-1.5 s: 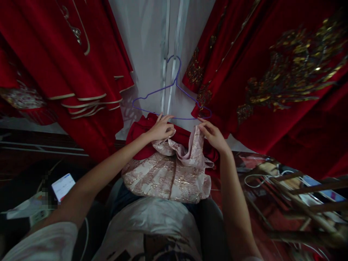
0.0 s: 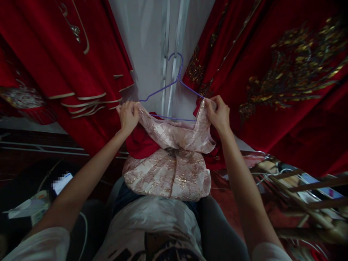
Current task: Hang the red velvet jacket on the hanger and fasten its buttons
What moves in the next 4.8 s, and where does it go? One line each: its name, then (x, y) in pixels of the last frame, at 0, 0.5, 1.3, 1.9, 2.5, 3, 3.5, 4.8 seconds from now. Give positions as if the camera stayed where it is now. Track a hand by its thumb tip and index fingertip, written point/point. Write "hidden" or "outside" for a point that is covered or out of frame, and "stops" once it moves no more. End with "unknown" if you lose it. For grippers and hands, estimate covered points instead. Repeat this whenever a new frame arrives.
red velvet jacket: (142, 144) (142, 144) (142, 144) (141, 141) (138, 130) (161, 123) (162, 121) (172, 126)
pink brocade dress: (171, 156) (170, 155) (170, 156) (169, 154) (170, 156) (172, 160) (168, 178) (168, 178)
left hand: (138, 105)/(139, 108) (128, 111)/(131, 112) (132, 105)/(135, 106) (144, 115)/(143, 117) (134, 91)/(136, 94) (173, 91)/(165, 99) (168, 99)/(162, 92) (168, 94)/(161, 91)

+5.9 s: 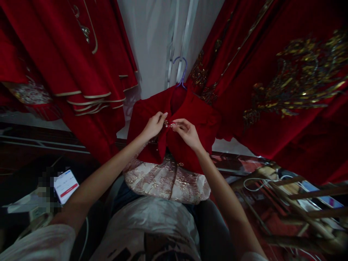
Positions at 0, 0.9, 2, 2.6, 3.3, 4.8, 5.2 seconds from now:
left hand: (167, 115)/(165, 121) (170, 126)/(169, 126) (173, 126)/(174, 126) (176, 125)/(176, 126) (172, 129)/(176, 125) (157, 133)/(156, 128) (156, 131)/(156, 129)
right hand: (173, 127)/(173, 123) (174, 124)/(173, 122) (176, 123)/(179, 119) (177, 120)/(181, 118) (186, 134)/(189, 127) (160, 131)/(160, 127) (161, 129)/(160, 127)

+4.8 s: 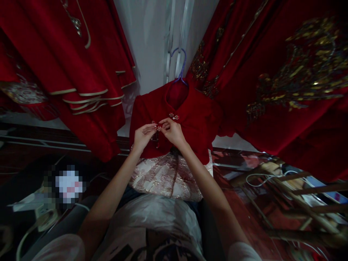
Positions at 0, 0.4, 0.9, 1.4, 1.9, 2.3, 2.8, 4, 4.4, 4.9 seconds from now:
left hand: (157, 130)/(155, 125) (156, 129)/(155, 126) (154, 135)/(153, 130) (161, 150)/(159, 145) (163, 151)/(163, 147) (163, 148)/(162, 145) (163, 150)/(160, 146) (163, 142)/(162, 141) (156, 131)/(156, 128) (158, 128)/(158, 127)
right hand: (160, 128)/(160, 124) (160, 126)/(159, 124) (163, 129)/(162, 128) (179, 144)/(177, 142) (171, 152)/(169, 149) (165, 145)/(164, 143) (170, 143)/(170, 141) (170, 150)/(170, 149) (173, 153)/(173, 151) (171, 153)/(172, 152)

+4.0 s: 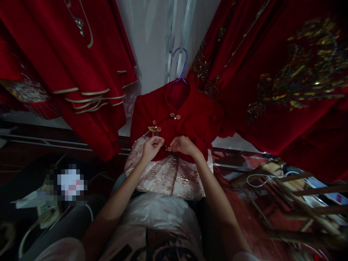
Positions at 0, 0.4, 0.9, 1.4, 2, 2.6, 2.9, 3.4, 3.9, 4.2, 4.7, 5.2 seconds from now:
red velvet jacket: (175, 123) (175, 123) (176, 123) (177, 126) (180, 126) (182, 126) (180, 102) (179, 103) (145, 142) stops
pink brocade dress: (170, 176) (170, 176) (170, 176) (170, 176) (170, 176) (170, 176) (170, 176) (170, 176) (173, 153) (172, 158) stops
left hand: (163, 141)/(163, 140) (157, 130)/(157, 128) (159, 127)/(159, 126) (172, 123)/(171, 120) (180, 120)/(180, 118) (173, 114)/(173, 114) (157, 108)/(154, 110) (149, 103)/(147, 101) (141, 103)/(142, 105) (135, 118)/(133, 121) (173, 126)/(173, 127) (172, 129)/(172, 130)
right hand: (171, 149)/(171, 148) (174, 152)/(174, 150) (172, 153)/(173, 151) (177, 162)/(176, 159) (180, 153)/(178, 153) (174, 103)/(178, 95) (183, 106)/(197, 104) (211, 97)/(214, 111) (225, 102)/(222, 104) (222, 124)/(221, 126) (222, 121)/(219, 124) (235, 118)/(232, 118)

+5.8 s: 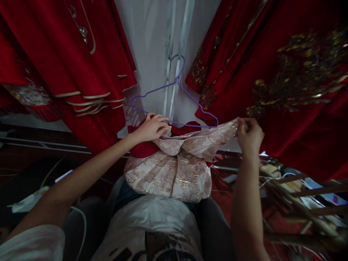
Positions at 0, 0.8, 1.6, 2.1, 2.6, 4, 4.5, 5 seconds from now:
red velvet jacket: (145, 147) (145, 147) (145, 147) (145, 147) (145, 142) (162, 119) (163, 117) (168, 117)
pink brocade dress: (173, 161) (174, 159) (171, 154) (171, 155) (174, 156) (172, 174) stops
left hand: (168, 129)/(169, 131) (155, 108)/(156, 110) (135, 112)/(135, 114) (151, 97)/(151, 102) (139, 126)/(139, 124) (164, 102)/(160, 104) (168, 105)/(163, 108) (169, 106)/(164, 108)
right hand: (241, 119)/(238, 120) (213, 98)/(212, 99) (212, 98)/(211, 100) (210, 99)/(210, 102) (209, 100)/(209, 103) (189, 104)/(193, 104) (230, 107)/(229, 100) (192, 118)/(199, 116)

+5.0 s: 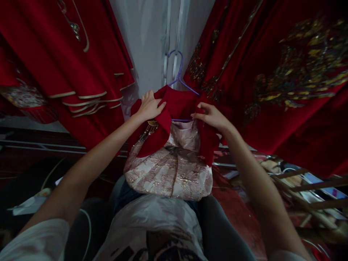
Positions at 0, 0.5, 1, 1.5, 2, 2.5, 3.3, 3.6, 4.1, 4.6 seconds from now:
red velvet jacket: (166, 116) (172, 126) (173, 128) (173, 129) (172, 130) (174, 129) (175, 118) (175, 121) (172, 124) (174, 121)
left hand: (167, 104)/(162, 106) (172, 117)/(172, 110) (169, 121)/(166, 119) (169, 125)/(172, 123) (174, 124)/(172, 124) (174, 126)/(172, 127) (176, 125)/(177, 123) (169, 129)/(171, 127) (155, 129)/(153, 127) (154, 128)/(157, 126)
right hand: (191, 116)/(198, 113) (181, 125)/(179, 116) (175, 123)/(177, 119) (176, 120)/(176, 119) (177, 121)/(177, 118) (175, 123)/(177, 117) (186, 136)/(188, 129) (182, 146)/(180, 141) (178, 150)/(177, 145) (157, 129)/(160, 125)

